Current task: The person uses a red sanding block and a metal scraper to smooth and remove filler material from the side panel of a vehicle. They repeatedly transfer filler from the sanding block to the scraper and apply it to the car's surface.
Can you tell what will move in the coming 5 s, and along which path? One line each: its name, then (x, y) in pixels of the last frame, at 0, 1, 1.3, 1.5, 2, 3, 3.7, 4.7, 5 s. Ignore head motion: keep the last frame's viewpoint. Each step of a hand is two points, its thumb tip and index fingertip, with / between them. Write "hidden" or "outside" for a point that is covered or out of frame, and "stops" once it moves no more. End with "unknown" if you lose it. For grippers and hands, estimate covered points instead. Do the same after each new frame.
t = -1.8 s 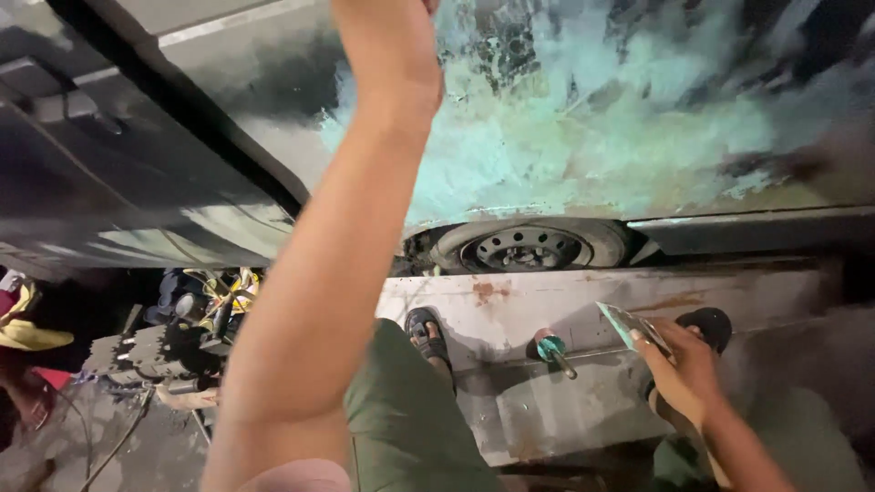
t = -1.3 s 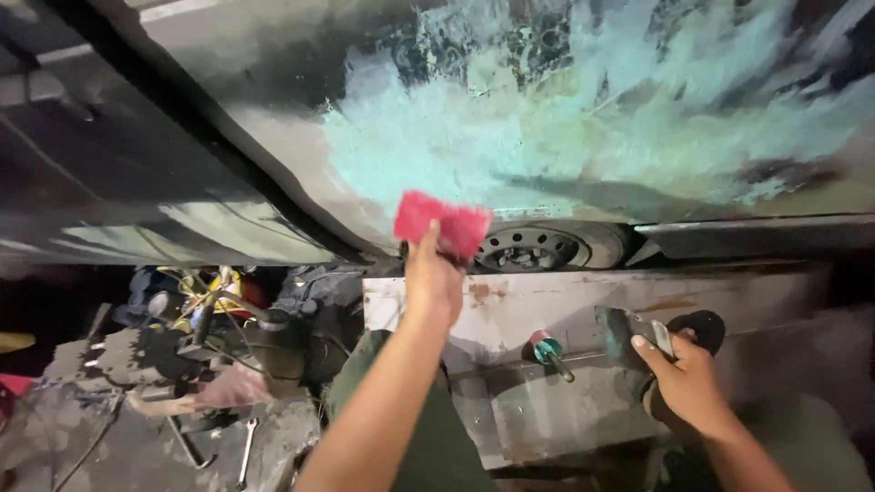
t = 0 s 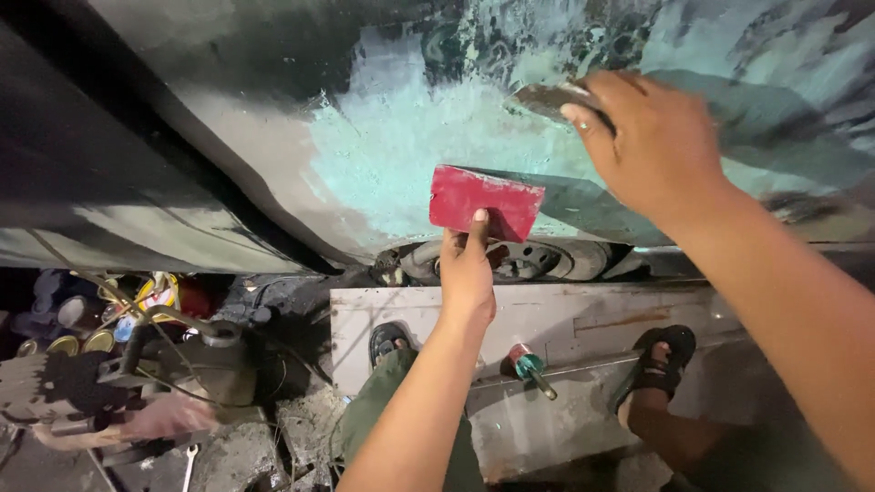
red plastic filler spreader: (485, 204) (542, 303) (533, 295) (529, 285) (583, 321) (578, 361) (575, 360) (577, 348) (587, 367)
metal scraper: (558, 102) (617, 331) (648, 335) (686, 350) (654, 332) (666, 376) (630, 367) (647, 347) (642, 351)
left hand: (476, 212)/(475, 202) (530, 299)/(538, 284) (517, 298)/(524, 281) (521, 298)/(527, 278) (581, 346)/(577, 348) (564, 364)/(571, 348) (563, 356)/(567, 338) (581, 380)/(557, 348) (590, 387)/(593, 357)
right hand: (572, 115)/(585, 91) (649, 357)/(622, 330) (665, 356)/(653, 335) (703, 347)/(706, 349) (674, 335)/(676, 347) (675, 392)/(677, 372) (664, 404)/(627, 379) (664, 348)/(659, 348) (647, 385)/(657, 355)

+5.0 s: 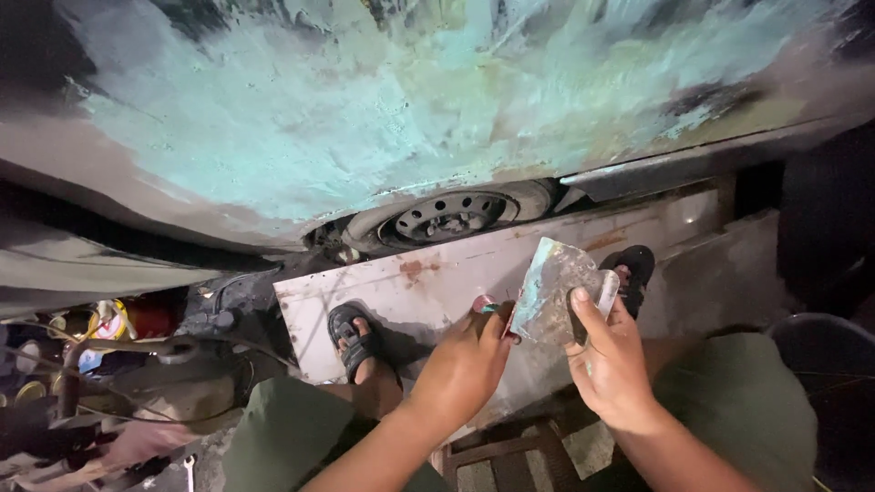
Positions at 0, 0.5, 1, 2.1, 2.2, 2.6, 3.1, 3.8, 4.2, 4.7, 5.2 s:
red plastic filler spreader: (507, 323) (497, 318) (505, 320) (467, 301) (464, 297) (426, 275) (489, 298) (497, 314) (510, 321) (491, 322) (484, 316)
metal scraper: (563, 294) (608, 287) (558, 319) (542, 323) (546, 320) (598, 290) (565, 292) (606, 278) (567, 326) (555, 334) (555, 333)
left hand: (512, 343)/(512, 311) (481, 320)/(490, 309) (489, 325)/(491, 311) (458, 307)/(467, 290) (453, 304)/(461, 284) (424, 299)/(431, 277) (491, 327)/(484, 312) (485, 319)/(489, 304) (489, 320)/(502, 306) (479, 321)/(487, 303) (466, 316)/(474, 290)
right hand: (573, 327)/(575, 297) (625, 297)/(629, 312) (573, 331)/(562, 316) (581, 368)/(544, 335) (582, 368)/(548, 332) (621, 309)/(640, 336) (585, 298)/(592, 304) (630, 297)/(632, 301) (585, 346)/(579, 320) (561, 373)/(555, 328) (564, 371)/(557, 330)

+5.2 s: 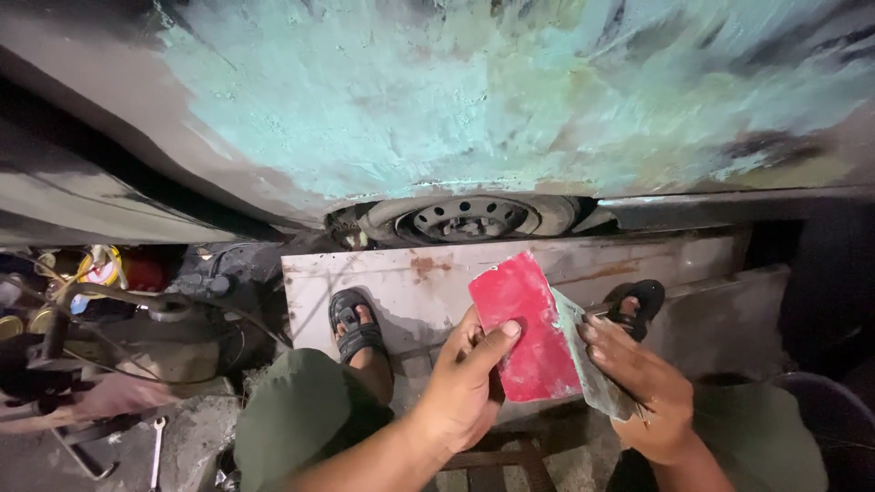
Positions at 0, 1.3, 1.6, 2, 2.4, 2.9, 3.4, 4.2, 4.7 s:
red plastic filler spreader: (526, 327) (531, 313) (548, 322) (555, 331) (547, 347) (526, 342) (472, 281) (540, 331) (549, 341)
metal scraper: (592, 355) (599, 325) (606, 322) (642, 318) (644, 340) (605, 380) (629, 340) (617, 325) (648, 327)
left hand: (512, 324)/(516, 299) (527, 338)/(517, 329) (538, 354)/(524, 341) (530, 355)/(539, 322) (534, 341)/(539, 332) (521, 343)/(531, 318) (464, 304)/(470, 295) (541, 357)/(531, 333) (533, 358)/(551, 328)
right hand: (596, 395)/(596, 353) (608, 349)/(607, 314) (617, 333)/(608, 313) (658, 330)/(643, 311) (653, 349)/(650, 335) (622, 412)/(597, 381) (631, 350)/(623, 341) (630, 332)/(617, 325) (663, 342)/(645, 349)

